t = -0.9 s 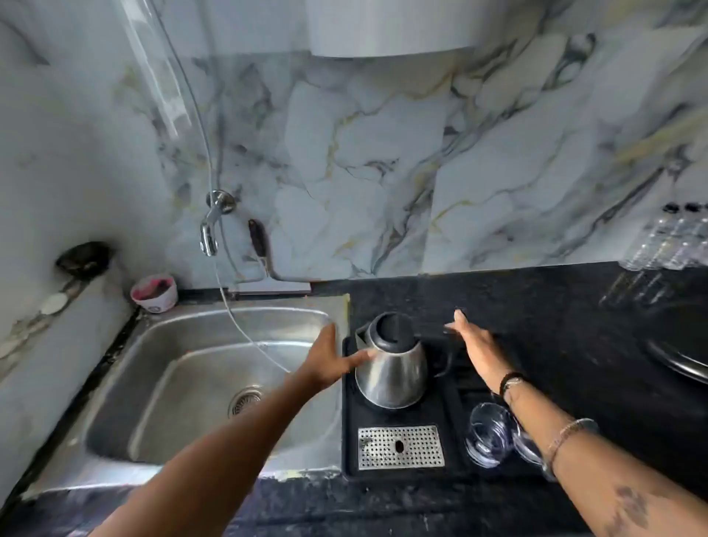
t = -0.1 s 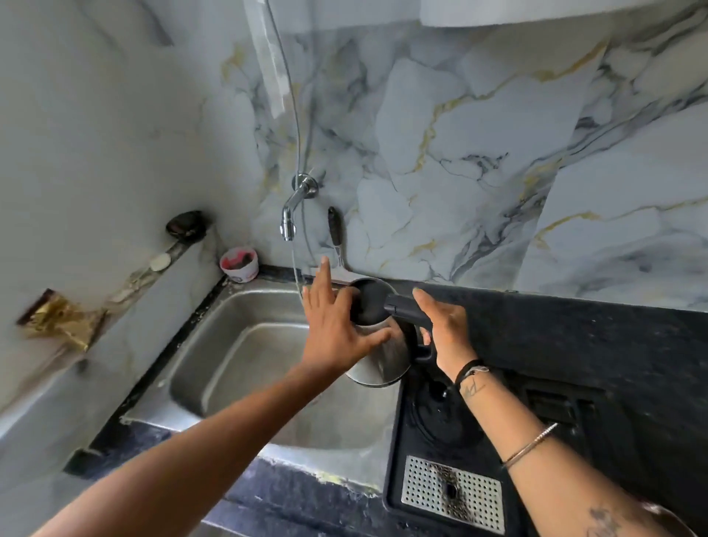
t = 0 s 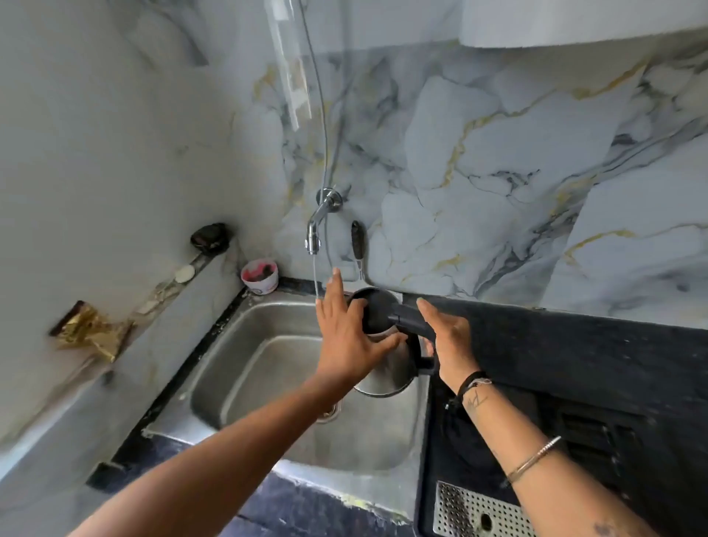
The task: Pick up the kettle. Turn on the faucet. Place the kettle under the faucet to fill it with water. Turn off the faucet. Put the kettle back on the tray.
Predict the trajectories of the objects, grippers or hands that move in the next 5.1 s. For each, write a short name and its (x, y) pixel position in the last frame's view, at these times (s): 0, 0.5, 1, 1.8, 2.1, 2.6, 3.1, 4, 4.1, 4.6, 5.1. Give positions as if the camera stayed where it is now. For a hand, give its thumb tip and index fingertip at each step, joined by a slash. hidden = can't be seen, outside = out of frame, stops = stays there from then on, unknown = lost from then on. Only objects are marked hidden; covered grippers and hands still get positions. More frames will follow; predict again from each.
steel electric kettle with black lid and handle: (384, 345) (288, 294) (300, 298) (309, 287) (311, 291) (314, 294) (320, 292) (429, 335) (451, 347) (511, 419) (506, 424)
left hand: (395, 332)/(365, 307) (305, 283)/(319, 255) (301, 268)/(302, 242) (316, 245)/(310, 251) (315, 243)/(316, 246) (320, 246)/(315, 248) (314, 236)/(307, 244) (427, 366)/(408, 275) (448, 378)/(429, 284) (500, 443)/(491, 360) (491, 445)/(491, 369)
right hand: (412, 300)/(415, 325) (334, 269)/(330, 284) (343, 272)/(334, 288) (348, 262)/(344, 275) (350, 265)/(343, 272) (351, 265)/(347, 274) (364, 267)/(358, 281) (484, 292)/(478, 308) (507, 303)/(499, 317) (564, 383)/(566, 406) (565, 391)/(564, 419)

